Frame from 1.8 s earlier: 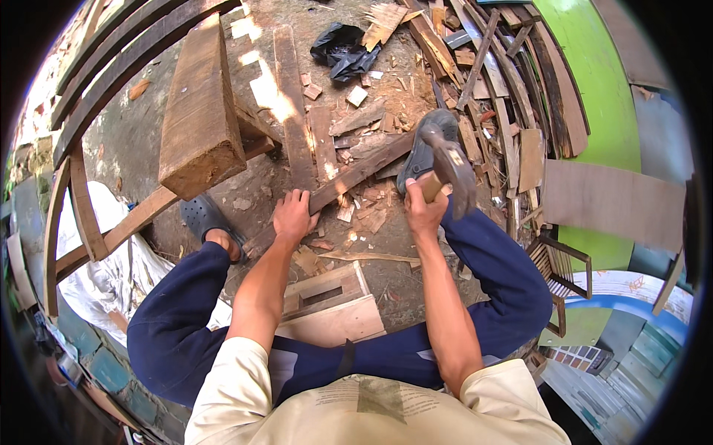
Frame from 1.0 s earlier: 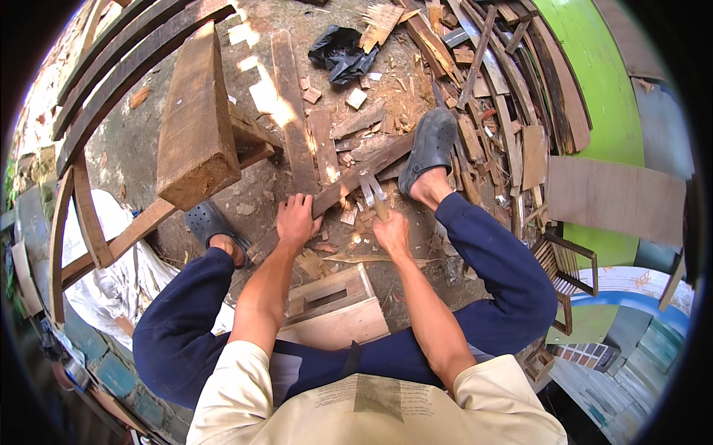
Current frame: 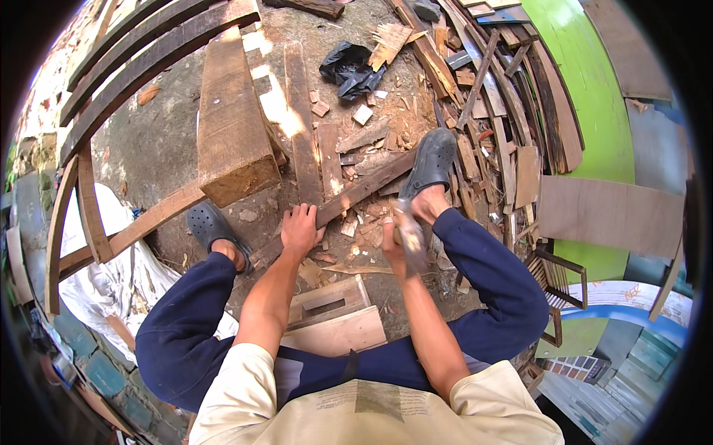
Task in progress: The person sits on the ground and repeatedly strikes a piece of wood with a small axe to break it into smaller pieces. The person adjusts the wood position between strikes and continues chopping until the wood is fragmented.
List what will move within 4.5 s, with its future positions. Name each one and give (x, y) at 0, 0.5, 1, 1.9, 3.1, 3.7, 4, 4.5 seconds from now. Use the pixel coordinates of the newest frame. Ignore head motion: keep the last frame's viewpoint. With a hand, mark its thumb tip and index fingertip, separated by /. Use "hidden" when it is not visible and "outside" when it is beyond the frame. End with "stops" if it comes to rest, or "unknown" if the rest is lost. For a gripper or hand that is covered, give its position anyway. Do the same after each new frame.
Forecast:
claw hammer with wooden handle: (407, 236) (413, 239) (425, 242) (485, 197) (359, 230) (351, 229) (404, 229) (406, 234)
right hand: (385, 220)/(389, 223) (385, 217)/(384, 219) (388, 216)/(389, 217) (431, 183)/(428, 194) (370, 226)/(378, 229) (366, 228)/(376, 230) (384, 217)/(386, 223) (382, 211)/(385, 211)

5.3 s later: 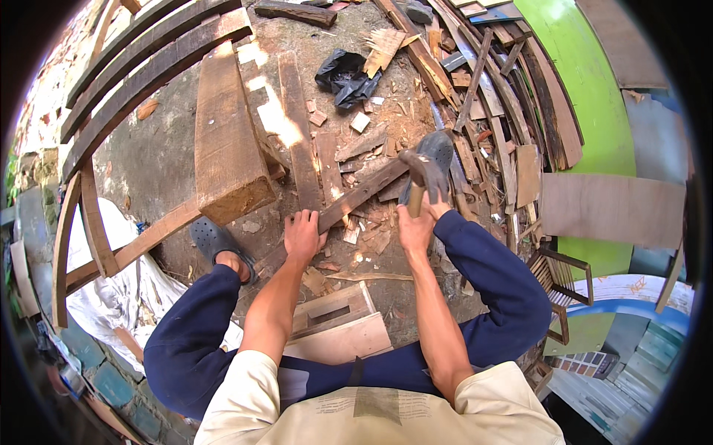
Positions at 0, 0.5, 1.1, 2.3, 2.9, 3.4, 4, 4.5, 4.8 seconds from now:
claw hammer with wooden handle: (419, 187) (385, 202) (431, 173) (385, 246) (424, 170) (431, 169) (399, 214) (399, 212) (409, 217)
long dark wooden plank: (348, 204) (349, 202) (346, 205) (358, 190) (354, 195) stops
left hand: (325, 234)/(316, 216) (325, 234)/(316, 216) (325, 235)/(316, 218) (330, 228)/(310, 207) (329, 228)/(298, 201) stops
right hand: (401, 205)/(407, 206) (378, 219)/(381, 223) (398, 185)/(399, 198) (379, 264)/(379, 268) (411, 183)/(419, 194) (420, 188)/(427, 195) (392, 225)/(397, 229) (385, 212)/(387, 216) (391, 207)/(392, 212)

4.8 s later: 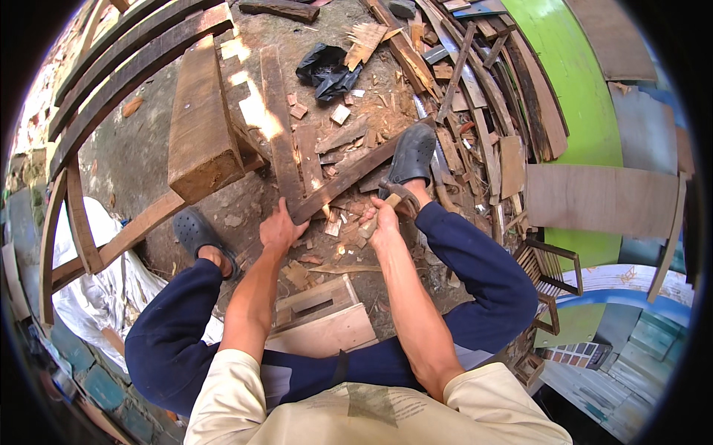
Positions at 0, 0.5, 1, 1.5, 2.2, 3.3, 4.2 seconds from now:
claw hammer with wooden handle: (388, 207) (357, 210) (355, 186) (351, 189) (357, 191) (285, 210) (296, 231)
left hand: (307, 224)/(280, 199) (307, 223)/(279, 198) (309, 225)/(281, 199) (309, 224)/(283, 199) (355, 202)/(348, 175) (306, 201)/(305, 206) (318, 231)/(311, 240)
right hand: (370, 197)/(370, 203) (355, 217)/(353, 224) (367, 180)/(362, 201) (358, 182)/(353, 191) (366, 153)/(366, 159) (340, 121)/(343, 102) (345, 217)/(349, 214)

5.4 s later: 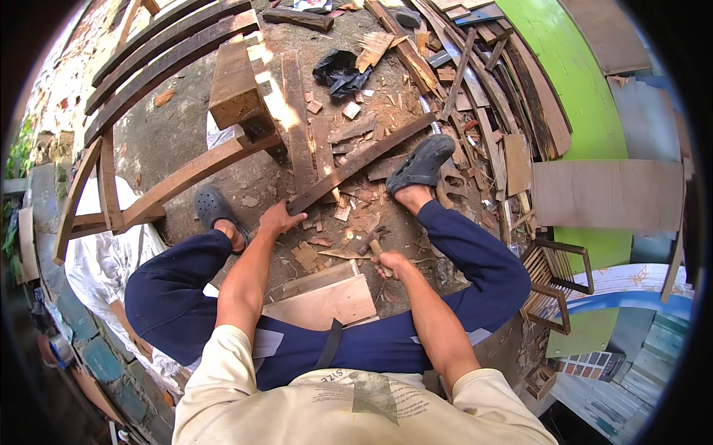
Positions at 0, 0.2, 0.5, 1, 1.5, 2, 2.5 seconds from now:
long dark wooden plank: (343, 174) (343, 172) (344, 183) (347, 182) (346, 185) (354, 185) (356, 197)
left hand: (304, 217)/(285, 202) (299, 222)/(285, 203) (306, 228)/(282, 207) (308, 233)/(285, 210) (309, 233)/(289, 217) (300, 235)/(292, 214) (292, 228)/(292, 207)

